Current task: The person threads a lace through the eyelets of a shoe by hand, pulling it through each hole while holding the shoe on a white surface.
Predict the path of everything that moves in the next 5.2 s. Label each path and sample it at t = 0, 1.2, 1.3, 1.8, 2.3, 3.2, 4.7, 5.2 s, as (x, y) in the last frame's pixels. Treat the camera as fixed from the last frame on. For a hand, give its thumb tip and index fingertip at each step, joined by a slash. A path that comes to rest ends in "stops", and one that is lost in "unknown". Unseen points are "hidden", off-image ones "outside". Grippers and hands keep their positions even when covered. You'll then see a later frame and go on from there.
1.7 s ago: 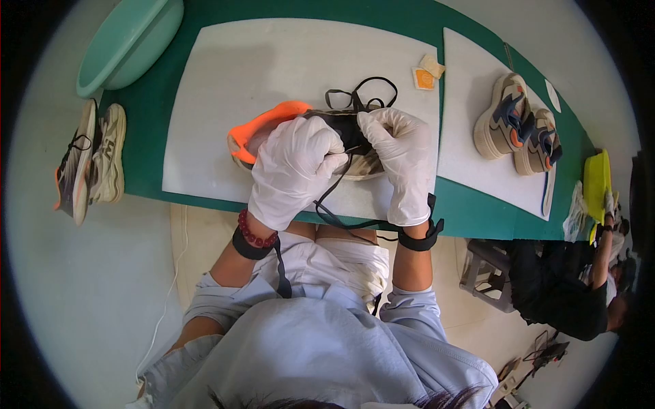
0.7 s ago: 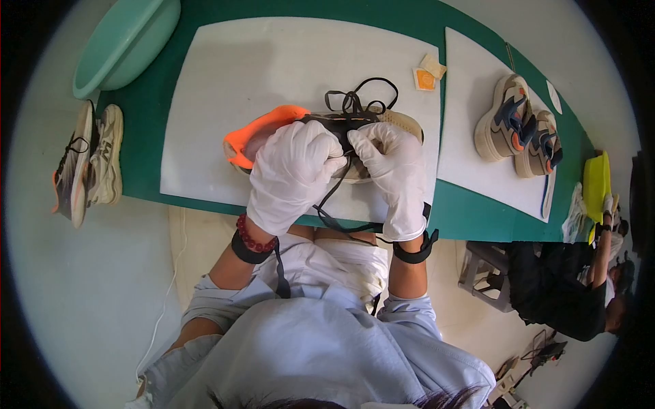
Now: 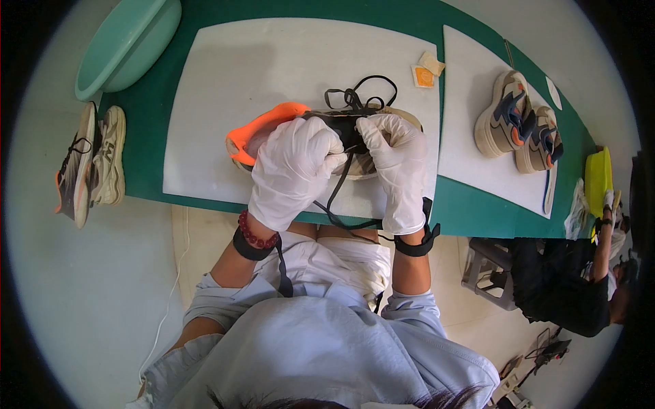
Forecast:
right hand: (358, 122)/(361, 128) (352, 139)/(362, 142) (348, 142)/(357, 142) (355, 131)/(359, 139) (367, 118)/(366, 123) (347, 140)/(355, 144) (354, 126)/(356, 139) (364, 118)/(362, 127)

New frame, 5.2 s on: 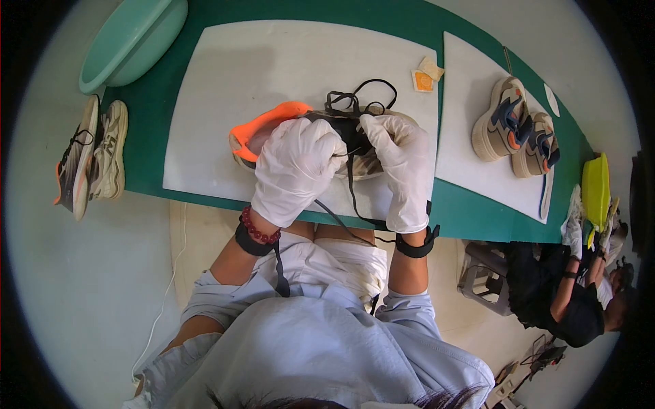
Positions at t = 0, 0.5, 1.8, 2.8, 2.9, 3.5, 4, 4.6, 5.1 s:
right hand: (364, 119)/(362, 128) (348, 149)/(354, 148) (357, 128)/(361, 136) (371, 117)/(367, 127) (372, 116)/(369, 124) (371, 118)/(372, 127) (350, 146)/(359, 149) (350, 138)/(356, 146) (356, 131)/(358, 139)

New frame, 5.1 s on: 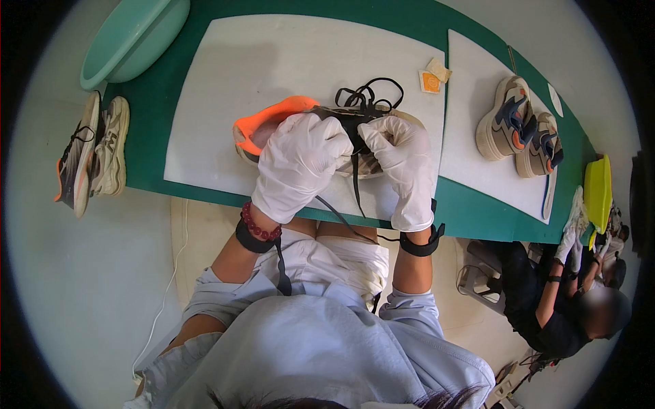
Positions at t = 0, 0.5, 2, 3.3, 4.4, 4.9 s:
right hand: (360, 127)/(362, 136) (364, 121)/(365, 132) (366, 137)/(367, 131) (363, 148)/(351, 130) (366, 134)/(368, 129) (371, 128)/(371, 123)

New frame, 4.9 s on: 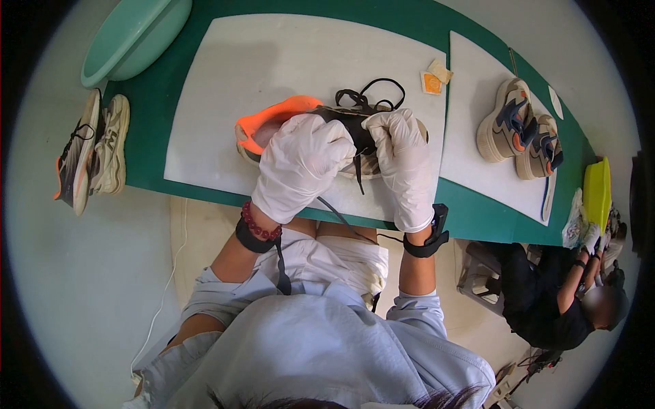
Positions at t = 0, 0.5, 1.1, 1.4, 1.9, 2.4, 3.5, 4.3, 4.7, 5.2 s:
black shoelace: (365, 100) (365, 100) (366, 100) (366, 100) (365, 101) (366, 100) (366, 100) (366, 100) (379, 93) (379, 91)
right hand: (372, 128)/(373, 124) (381, 124)/(383, 118) (366, 153)/(357, 141) (366, 146)/(364, 139) (372, 134)/(371, 133) (370, 147)/(360, 135) (357, 138)/(361, 129) (410, 113)/(406, 114) (460, 83)/(477, 60) (371, 132)/(384, 129)

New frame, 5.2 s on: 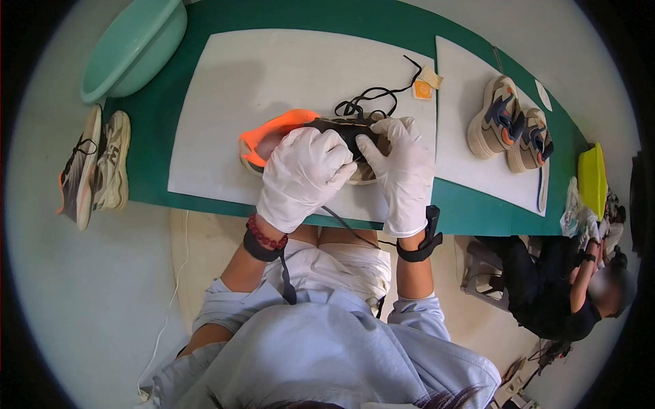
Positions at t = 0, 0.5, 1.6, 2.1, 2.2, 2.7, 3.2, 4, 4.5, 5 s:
left hand: (349, 167)/(342, 160) (346, 162)/(339, 157) (335, 134)/(334, 123) (335, 131)/(330, 124) (339, 133)/(330, 126) (350, 136)/(352, 123) (348, 132)/(348, 120) (350, 131)/(344, 123) stops
right hand: (366, 138)/(378, 134) (369, 146)/(373, 138) (373, 145)/(382, 132) (357, 149)/(366, 149) (358, 149)/(366, 148) (362, 149)/(366, 146) (360, 146)/(368, 142) (359, 150)/(367, 146) stops

